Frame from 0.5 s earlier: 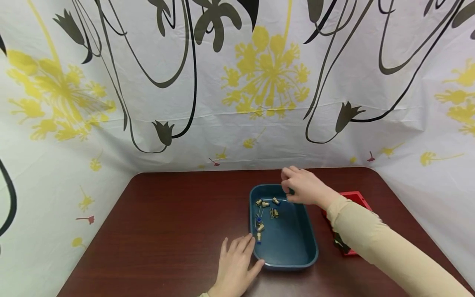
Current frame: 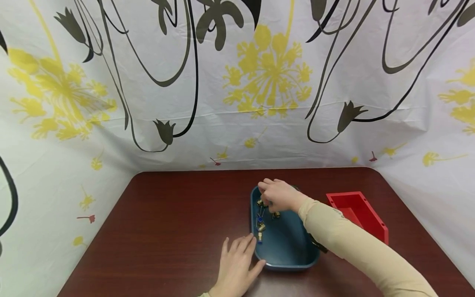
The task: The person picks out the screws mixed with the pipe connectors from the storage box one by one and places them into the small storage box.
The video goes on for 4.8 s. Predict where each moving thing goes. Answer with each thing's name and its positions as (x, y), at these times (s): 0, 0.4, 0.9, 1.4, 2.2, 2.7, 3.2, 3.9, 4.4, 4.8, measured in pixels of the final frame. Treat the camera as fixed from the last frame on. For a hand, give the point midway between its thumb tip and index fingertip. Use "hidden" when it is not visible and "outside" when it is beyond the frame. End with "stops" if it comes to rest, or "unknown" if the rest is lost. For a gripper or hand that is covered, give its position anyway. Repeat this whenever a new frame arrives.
right hand: (274, 207) (271, 212) (274, 214) (274, 213) (273, 212) (272, 211) (272, 212) (271, 211) (273, 203) (277, 198)

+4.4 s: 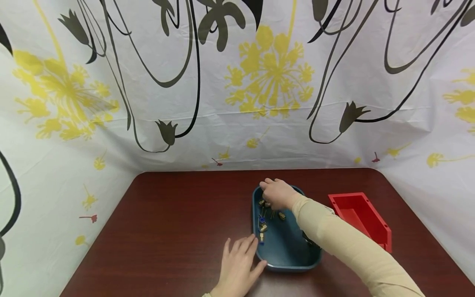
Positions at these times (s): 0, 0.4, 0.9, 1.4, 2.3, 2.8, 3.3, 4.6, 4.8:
right hand: (274, 204) (278, 198) (292, 193) (309, 190) (342, 190) (357, 195) (358, 209) (353, 224) (353, 226)

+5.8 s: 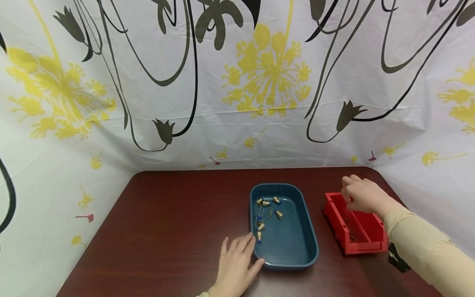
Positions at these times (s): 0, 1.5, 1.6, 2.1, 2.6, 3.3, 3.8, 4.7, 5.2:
right hand: (353, 205) (278, 203) (276, 204) (271, 210) (271, 214) (271, 213) (269, 212) (268, 211) (267, 206)

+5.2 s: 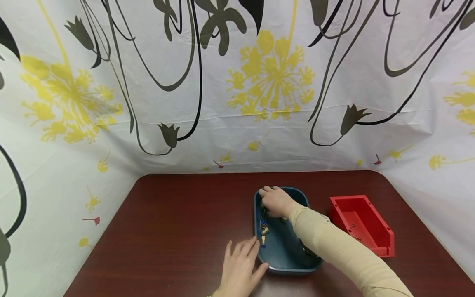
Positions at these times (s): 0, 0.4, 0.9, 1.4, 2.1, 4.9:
right hand: (271, 209) (272, 203) (280, 193) (298, 188) (323, 188) (357, 222)

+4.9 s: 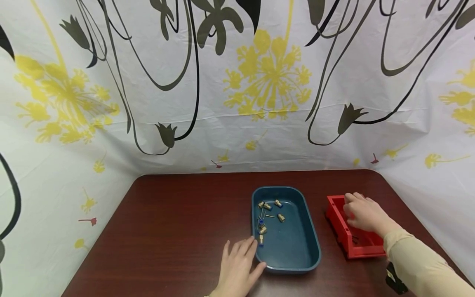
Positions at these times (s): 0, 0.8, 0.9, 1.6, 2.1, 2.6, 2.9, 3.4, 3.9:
right hand: (355, 221) (350, 227) (350, 227) (352, 231) (356, 213) (333, 192) (314, 189) (286, 193) (273, 203)

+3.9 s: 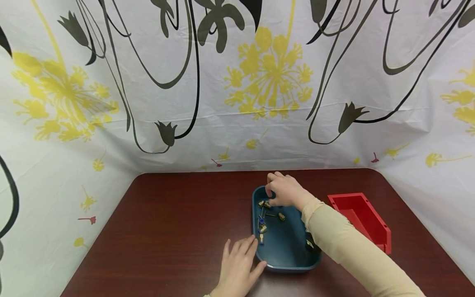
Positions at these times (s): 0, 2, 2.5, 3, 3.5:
right hand: (274, 202) (274, 216) (272, 217) (274, 215) (276, 209)

